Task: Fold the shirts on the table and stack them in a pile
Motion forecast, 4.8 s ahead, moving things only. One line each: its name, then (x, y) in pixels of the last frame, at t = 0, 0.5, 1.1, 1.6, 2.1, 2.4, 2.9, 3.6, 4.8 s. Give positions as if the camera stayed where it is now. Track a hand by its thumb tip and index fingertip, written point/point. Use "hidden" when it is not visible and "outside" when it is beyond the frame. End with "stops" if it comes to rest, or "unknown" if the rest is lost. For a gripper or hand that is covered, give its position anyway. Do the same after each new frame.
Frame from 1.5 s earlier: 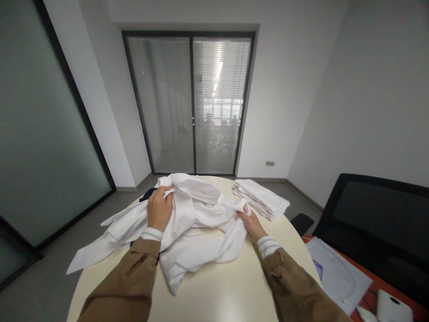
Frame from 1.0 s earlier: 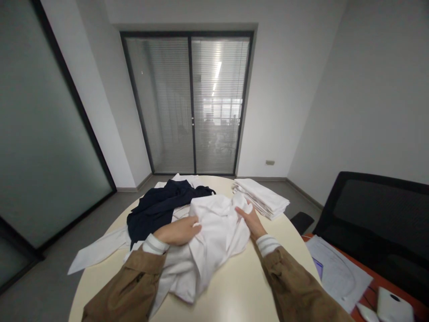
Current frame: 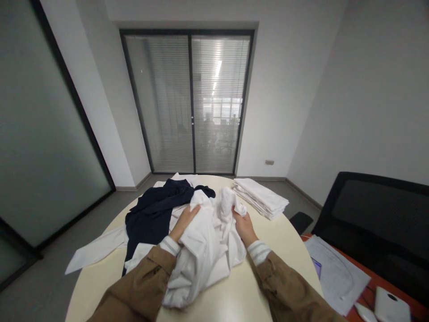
white long-sleeved shirt: (206, 240) (204, 229) (205, 234) (203, 231) (206, 231) (208, 233) (209, 235) (211, 246) (217, 248)
left hand: (200, 206)/(201, 206) (176, 195)/(176, 195) (195, 233)/(197, 225) (169, 198)/(170, 190) (200, 232)/(197, 226) (195, 217)/(194, 219) (196, 222)/(198, 217) (195, 234)/(197, 214) (198, 228)/(197, 233)
right hand: (232, 207)/(230, 204) (248, 202)/(257, 193) (227, 225)/(221, 224) (242, 211)/(240, 208) (217, 233)/(217, 209) (227, 219)/(220, 215) (252, 203)/(241, 204) (232, 246)/(240, 251) (235, 222)/(237, 211)

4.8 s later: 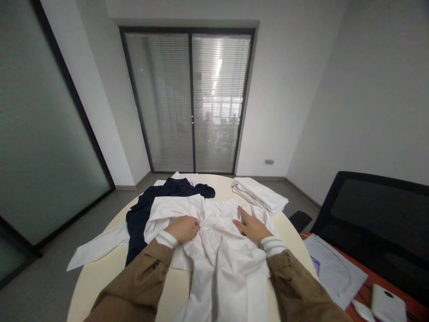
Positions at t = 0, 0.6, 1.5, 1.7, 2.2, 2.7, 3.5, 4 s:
white long-sleeved shirt: (218, 246) (218, 248) (218, 247) (219, 244) (216, 242) (211, 223) (214, 231) (216, 234)
left hand: (199, 226)/(197, 231) (204, 228)/(206, 213) (197, 218)/(197, 218) (192, 209)/(192, 206) (185, 199)/(185, 198) (192, 202)/(183, 184) (189, 232)/(187, 221) (183, 228)/(185, 223)
right hand: (235, 220)/(237, 209) (236, 218)/(238, 221) (246, 212)/(248, 210) (250, 208)/(251, 205) (249, 199)/(249, 200) (238, 185)/(237, 175) (257, 220)/(265, 225) (262, 177)/(268, 179)

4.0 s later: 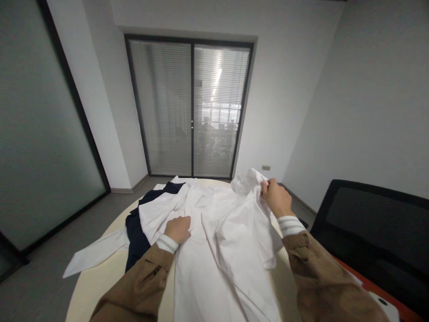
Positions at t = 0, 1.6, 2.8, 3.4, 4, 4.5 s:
white long-sleeved shirt: (220, 240) (233, 255) (228, 252) stops
left hand: (186, 233)/(188, 228) (223, 281)/(228, 250) (217, 228)/(209, 213) (219, 231)/(218, 216) (217, 231)/(218, 226) (215, 245)/(222, 244)
right hand: (264, 183)/(269, 186) (284, 214)/(291, 221) (254, 218)/(255, 205) (253, 216)/(253, 213) (272, 207)/(266, 202) (266, 208)/(261, 204)

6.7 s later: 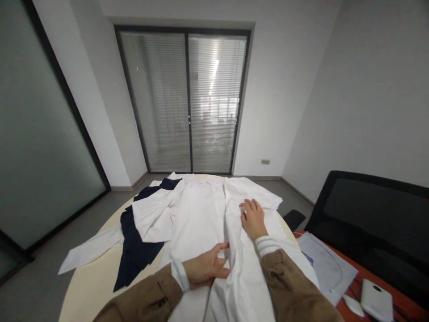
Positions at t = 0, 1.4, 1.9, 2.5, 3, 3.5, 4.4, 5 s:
left hand: (233, 275)/(235, 249) (208, 241)/(208, 225) (189, 265)/(202, 230) (160, 212)/(155, 201) (132, 203)/(132, 204) (42, 178)/(40, 168) (198, 217)/(201, 207) (169, 212)/(167, 202)
right hand: (246, 214)/(241, 206) (231, 222)/(228, 216) (226, 228)/(226, 215) stops

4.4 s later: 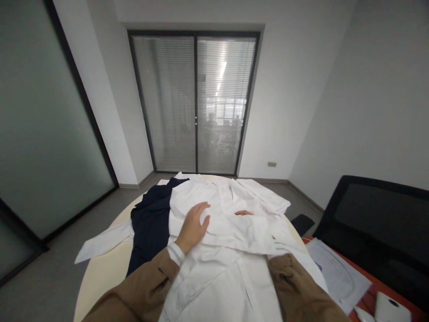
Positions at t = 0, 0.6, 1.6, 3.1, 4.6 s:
white long-sleeved shirt: (221, 246) (221, 249) (220, 247) (211, 235) (207, 239)
left hand: (207, 216)/(210, 207) (178, 211)/(175, 201) (185, 216)/(187, 207) (193, 213)/(195, 211) (178, 206)/(171, 195)
right hand: (238, 215)/(234, 215) (247, 227)/(241, 222) (232, 215)/(233, 216) (198, 185)/(202, 186) (236, 197)/(237, 188)

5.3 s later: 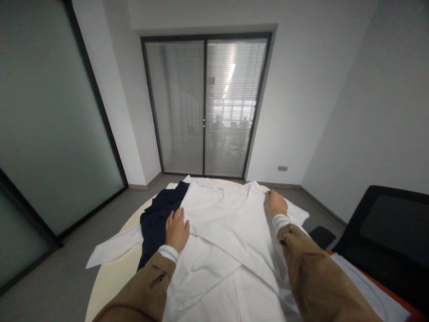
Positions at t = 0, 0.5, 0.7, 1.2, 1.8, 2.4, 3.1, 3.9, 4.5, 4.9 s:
white long-sleeved shirt: (225, 249) (224, 247) (224, 244) (223, 243) (221, 243) (226, 252) (224, 261) (236, 264) (247, 267) (249, 266)
left hand: (185, 221)/(183, 209) (186, 222)/(182, 209) (187, 223)/(182, 209) (188, 221)/(183, 209) (183, 219)/(183, 205) (180, 218)/(184, 208) (185, 221)/(185, 219) (213, 258)/(211, 238) (236, 261)/(240, 252) (234, 299)/(240, 304)
right hand: (267, 194)/(268, 195) (258, 195)/(252, 192) (250, 195)/(246, 193) (256, 187)/(254, 188) (251, 193)/(250, 187) (213, 228)/(214, 215) (213, 240)/(213, 227) (220, 225)/(221, 214) (233, 216)/(230, 211) (229, 220)/(231, 210)

